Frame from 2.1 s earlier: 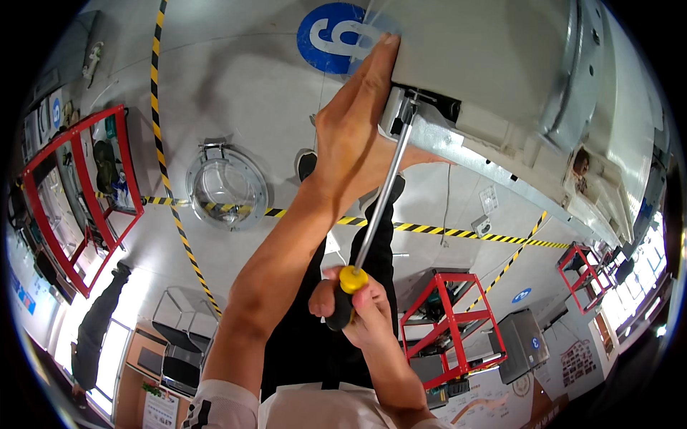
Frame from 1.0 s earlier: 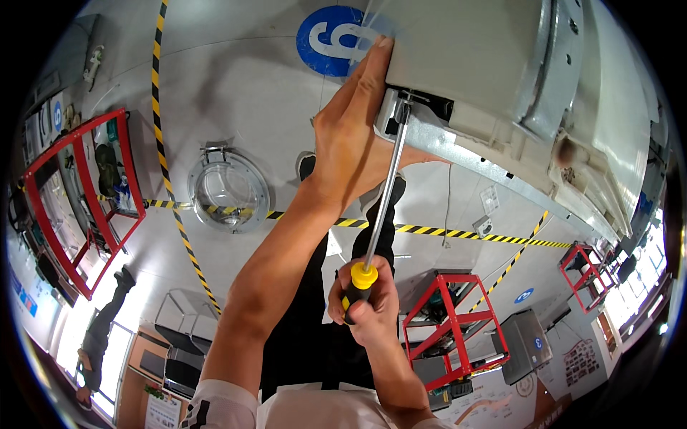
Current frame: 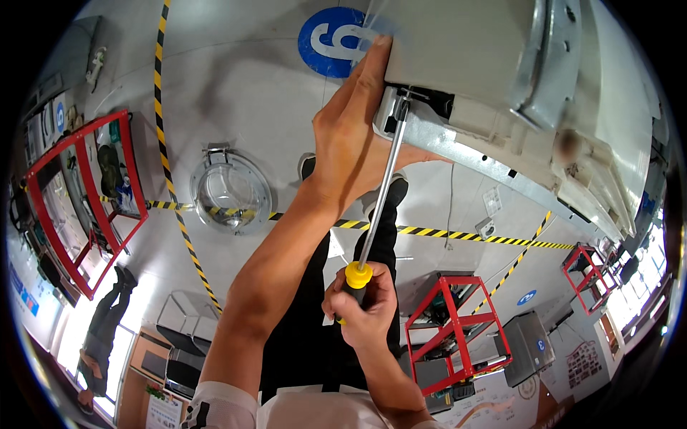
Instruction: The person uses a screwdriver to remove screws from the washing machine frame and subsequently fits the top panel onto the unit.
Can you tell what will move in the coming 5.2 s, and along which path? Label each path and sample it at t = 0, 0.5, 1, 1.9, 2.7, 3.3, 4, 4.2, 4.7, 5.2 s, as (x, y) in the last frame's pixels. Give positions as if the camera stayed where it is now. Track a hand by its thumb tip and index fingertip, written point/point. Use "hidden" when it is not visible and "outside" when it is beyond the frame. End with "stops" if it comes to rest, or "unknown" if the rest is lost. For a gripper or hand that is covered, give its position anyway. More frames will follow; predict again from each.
left hand: (435, 149)/(385, 47) (441, 154)/(383, 48) (440, 155)/(384, 44) (442, 152)/(384, 42) (384, 203)/(402, 212) (390, 200)/(398, 203) (392, 199)/(401, 196) (393, 186)/(398, 185) (401, 186)/(405, 187) (395, 179)/(406, 175)
right hand: (347, 299)/(352, 270) (363, 291)/(351, 264) (347, 286)/(357, 255) (393, 293)/(336, 301) (358, 301)/(349, 264) (341, 307)/(347, 276) (374, 295)/(337, 288) (375, 289)/(332, 264) (381, 290)/(338, 267) (372, 290)/(339, 264)

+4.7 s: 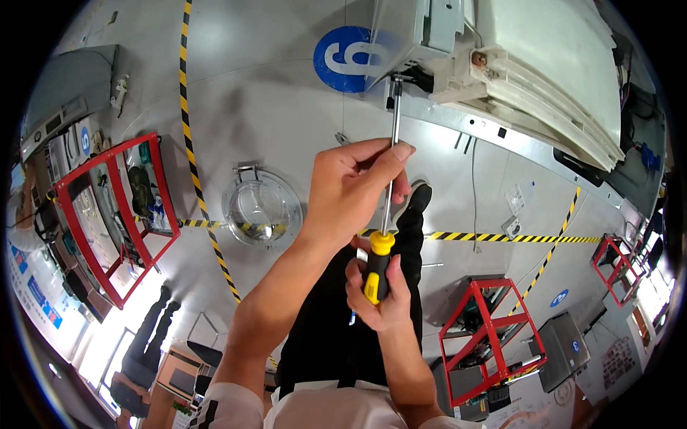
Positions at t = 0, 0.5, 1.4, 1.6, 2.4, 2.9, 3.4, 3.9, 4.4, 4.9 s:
left hand: (407, 153)/(413, 159) (401, 146)/(412, 148) (398, 133)/(408, 134) (397, 134)/(408, 138) (401, 135)/(412, 136) (409, 136)/(413, 137) (405, 131)/(410, 133) (402, 133)/(412, 138) (407, 132)/(409, 137) (409, 140)/(412, 137)
right hand: (404, 260)/(365, 244) (396, 259)/(365, 240) (400, 261)/(360, 255) (370, 279)/(380, 245) (397, 273)/(362, 274) (395, 275)/(367, 257) (383, 278)/(367, 256) (388, 271)/(362, 256) (387, 265)/(361, 258) (371, 265)/(377, 249)

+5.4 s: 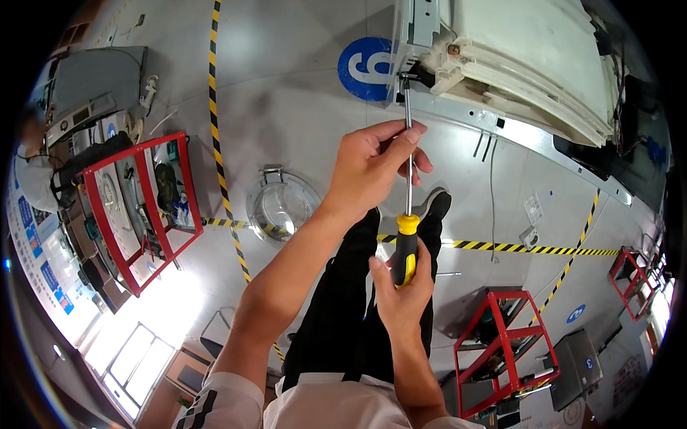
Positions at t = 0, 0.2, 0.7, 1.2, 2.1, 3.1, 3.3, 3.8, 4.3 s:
yellow and black screwdriver: (409, 195) (405, 198) (401, 194) (401, 192) (395, 191) (399, 194) (405, 194) (396, 192) (404, 196)
left hand: (416, 132)/(424, 135) (417, 134)/(428, 144) (420, 135)/(427, 152) (417, 138)/(422, 148) (414, 133)/(413, 148) (418, 129)/(416, 137) (420, 129)/(418, 136) (414, 124)/(417, 131) (414, 133)/(427, 142)
right hand: (385, 253)/(405, 233) (409, 252)/(381, 250) (404, 253)/(380, 247) (382, 244)/(382, 230) (402, 247)/(384, 225) (402, 247)/(371, 234) (377, 248)/(393, 232) (389, 249)/(380, 228) (414, 244)/(379, 231)

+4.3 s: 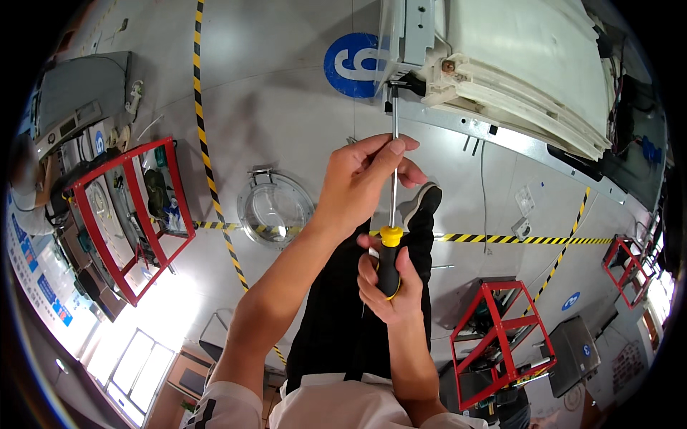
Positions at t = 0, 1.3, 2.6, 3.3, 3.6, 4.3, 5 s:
yellow and black screwdriver: (393, 206) (386, 202) (503, 270) (595, 244) (597, 238) (601, 241) (600, 243)
left hand: (402, 145)/(415, 151) (398, 135)/(407, 139) (531, 244)/(526, 243) (614, 219)/(605, 216) (613, 212)/(605, 210) stops
right hand: (404, 251)/(370, 240) (381, 250)/(381, 229) (479, 305)/(478, 292) (580, 271)/(581, 259) (584, 265)/(585, 254) (589, 268)/(595, 258) (584, 277)/(589, 265)

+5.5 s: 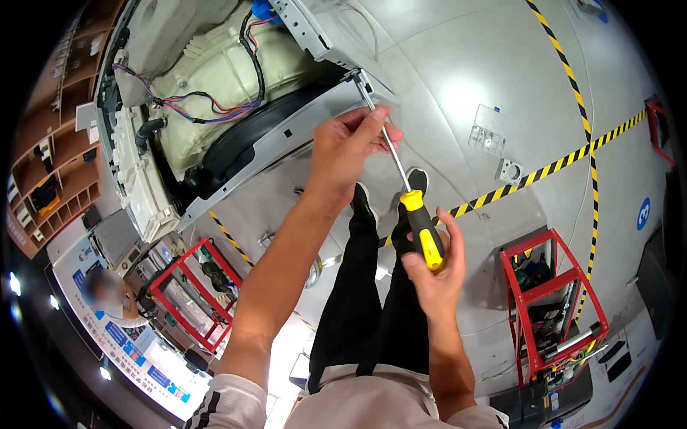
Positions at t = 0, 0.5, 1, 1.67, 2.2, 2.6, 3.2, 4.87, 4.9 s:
left hand: (382, 112)/(390, 112) (378, 107)/(383, 110) (376, 109)/(386, 117) (382, 112)/(390, 118) (382, 107)/(390, 112) (382, 106)/(388, 113) (380, 106)/(387, 115) (321, 280)/(325, 281) (320, 281)/(324, 282)
right hand: (420, 240)/(430, 211) (409, 243)/(437, 209) (423, 234)/(427, 211) (437, 228)/(415, 222) (451, 224)/(414, 222) (431, 231)/(421, 220) (445, 225)/(421, 215) (424, 212)/(409, 212) (420, 213)/(413, 206)

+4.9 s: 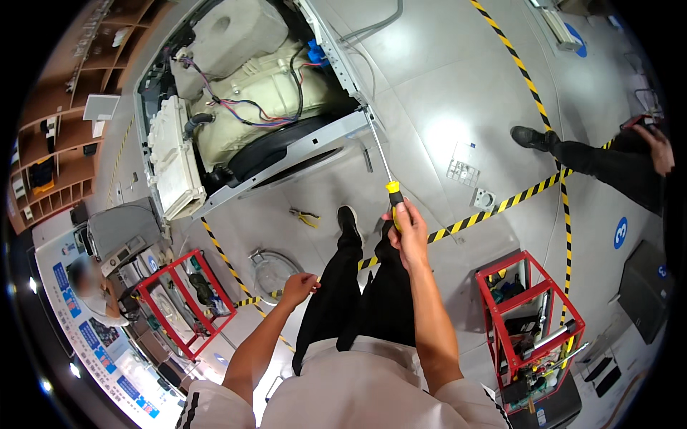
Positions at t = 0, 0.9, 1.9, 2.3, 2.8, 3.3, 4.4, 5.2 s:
yellow and black screwdriver: (389, 175) (394, 175) (419, 321) (449, 348) (514, 393) (530, 358) hidden hidden
left hand: (315, 277)/(317, 279) (298, 288)/(302, 289) (270, 273)/(273, 277) (288, 274)/(289, 278) (321, 297)/(321, 296) (311, 315)/(311, 317) (320, 326)/(321, 328) (306, 309)/(311, 309)
right hand: (401, 205)/(397, 203) (402, 198)/(399, 202) (413, 337)/(410, 341) (434, 362)/(435, 356) (498, 396)/(501, 393) (526, 357)/(533, 357) (518, 354)/(532, 352) (487, 342)/(496, 335)

